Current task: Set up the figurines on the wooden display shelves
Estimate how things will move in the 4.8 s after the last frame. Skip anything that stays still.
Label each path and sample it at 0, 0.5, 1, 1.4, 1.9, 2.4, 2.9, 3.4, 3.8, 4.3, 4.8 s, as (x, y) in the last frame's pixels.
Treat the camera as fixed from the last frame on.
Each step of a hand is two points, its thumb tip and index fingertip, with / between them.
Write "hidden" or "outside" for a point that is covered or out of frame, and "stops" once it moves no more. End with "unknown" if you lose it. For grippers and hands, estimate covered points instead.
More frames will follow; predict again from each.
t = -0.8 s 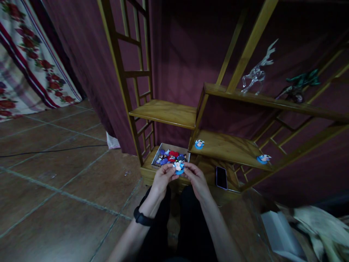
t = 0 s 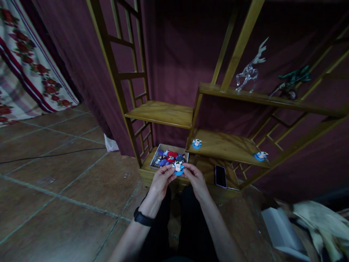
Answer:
black-and-white figurine on blue base: (179, 168) (182, 169) (191, 171) (192, 172) (191, 188) (195, 198) (201, 197) (209, 186) (208, 185) (205, 184) (204, 184)
left hand: (176, 169)/(173, 167) (181, 173)/(178, 168) (192, 179)/(191, 170) (190, 178)/(186, 170) (189, 190)/(190, 185) (193, 201)/(194, 193) (202, 203)/(198, 193) (209, 196)/(205, 185) (208, 190)/(207, 183) (203, 186)/(201, 181) (200, 185)/(199, 178)
right hand: (185, 169)/(183, 165) (187, 171)/(185, 166) (193, 172)/(190, 166) (199, 177)/(197, 171) (199, 199)/(197, 190) (203, 208)/(201, 196) (207, 203)/(204, 194) (212, 188)/(209, 185) (211, 187)/(207, 186) (212, 185)/(208, 184) (211, 186)/(208, 182)

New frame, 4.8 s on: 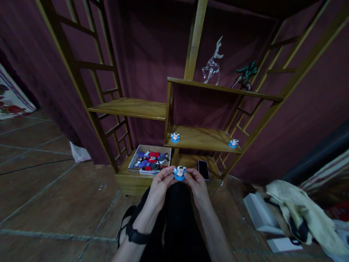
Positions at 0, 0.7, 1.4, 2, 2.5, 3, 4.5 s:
black-and-white figurine on blue base: (180, 173) (176, 172) (177, 168) (186, 164) (197, 165) (196, 164) (190, 144)
left hand: (176, 174)/(175, 168) (174, 172)/(173, 167) (174, 168)/(174, 162) (184, 170)/(186, 161) (188, 175)/(195, 164) (192, 176)/(200, 166) (190, 145)/(187, 143)
right hand: (186, 173)/(184, 171) (181, 175)/(181, 169) (181, 174)/(181, 167) (190, 167)/(189, 164) (193, 170)/(195, 167) (195, 170)/(195, 164) (194, 144)/(192, 142)

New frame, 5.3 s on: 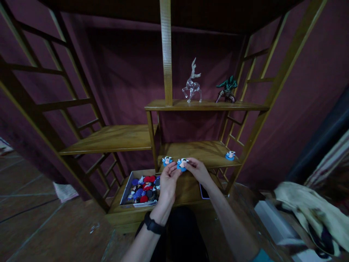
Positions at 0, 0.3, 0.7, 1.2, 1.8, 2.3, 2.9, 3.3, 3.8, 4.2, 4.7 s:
black-and-white figurine on blue base: (182, 164) (180, 163) (180, 156) (173, 151) (173, 151) (181, 165) (170, 180) (161, 191) (161, 190) (163, 186) (175, 184)
left hand: (181, 170)/(176, 163) (180, 169)/(174, 163) (176, 172)/(172, 166) (173, 182)/(172, 177) (170, 181)/(169, 177) (176, 169)/(180, 167) (167, 184)/(168, 180) (159, 197)/(160, 192) (158, 196)/(160, 191) (159, 190)/(163, 186) (170, 186)/(172, 185)
right hand: (184, 165)/(183, 161) (182, 164)/(181, 159) (181, 156)/(180, 153) (173, 151)/(173, 148) (173, 151)/(173, 149) (185, 165)/(182, 161) (178, 166)/(175, 162) (165, 164)/(165, 158) (167, 165)/(167, 160) (169, 163)/(168, 158) (175, 187)/(172, 179)

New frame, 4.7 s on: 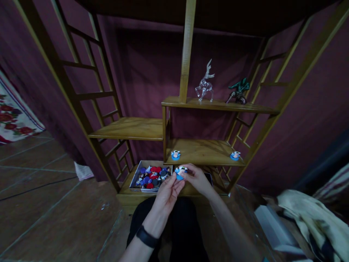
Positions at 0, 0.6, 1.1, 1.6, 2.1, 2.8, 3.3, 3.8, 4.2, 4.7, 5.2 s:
black-and-white figurine on blue base: (181, 172) (178, 167) (181, 143) (175, 147) stops
left hand: (177, 174)/(178, 174) (175, 168)/(177, 167) (168, 176)/(169, 172) (163, 181)/(163, 177) (161, 184)/(161, 180) (161, 186)/(161, 182) (161, 188)/(161, 184) (161, 190)/(161, 185) (159, 193)/(159, 188) (149, 197)/(149, 191) (131, 188)/(131, 184)
right hand: (182, 174)/(179, 168) (179, 168)/(177, 164) (180, 143)/(180, 141) (174, 148)/(174, 146) (174, 149)/(174, 145) (175, 149)/(174, 146) (176, 150)/(175, 147) (175, 149)/(175, 147) (176, 149)/(175, 145) (188, 148)/(186, 144) (169, 194)/(165, 194)

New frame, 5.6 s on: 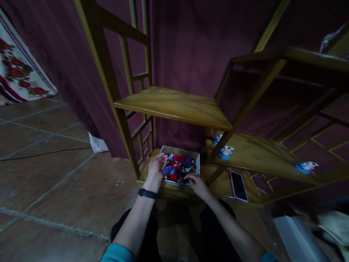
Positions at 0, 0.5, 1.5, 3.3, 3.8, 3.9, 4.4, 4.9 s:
small figurine on round blue base: hidden hidden hidden hidden (187, 163) (187, 163) (184, 162) (179, 163)
left hand: (164, 159)/(164, 156) (159, 155)/(159, 151) (160, 155)/(161, 151) (163, 155)/(162, 151) (168, 157)/(168, 154) (168, 157)/(168, 154) (173, 159)/(173, 156) (178, 159)/(177, 160)
right hand: (191, 181)/(183, 180) (192, 172)/(187, 168) (191, 170)/(185, 168) (187, 164)/(189, 163) (189, 163)/(191, 164) (189, 162)/(191, 163) (186, 161)/(188, 162) (181, 165)/(182, 163)

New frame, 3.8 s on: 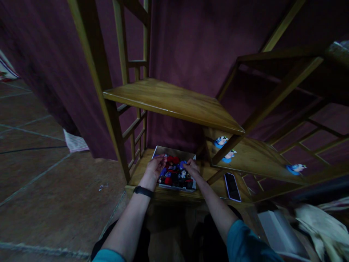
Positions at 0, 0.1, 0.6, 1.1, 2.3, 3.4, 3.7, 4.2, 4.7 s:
small figurine on round blue base: (183, 165) (183, 165) (181, 164) (177, 166) hidden (151, 154) stops
left hand: (163, 159)/(164, 155) (163, 159)/(164, 155) (169, 161)/(170, 158) (175, 161)/(174, 163) unknown
right hand: (185, 164)/(187, 166) (185, 164)/(187, 165) (183, 163)/(185, 164) (179, 167)/(179, 165) (185, 182)/(181, 180) (177, 172)/(171, 169) (177, 172)/(175, 171) (176, 176)/(170, 173) (183, 166)/(179, 164)

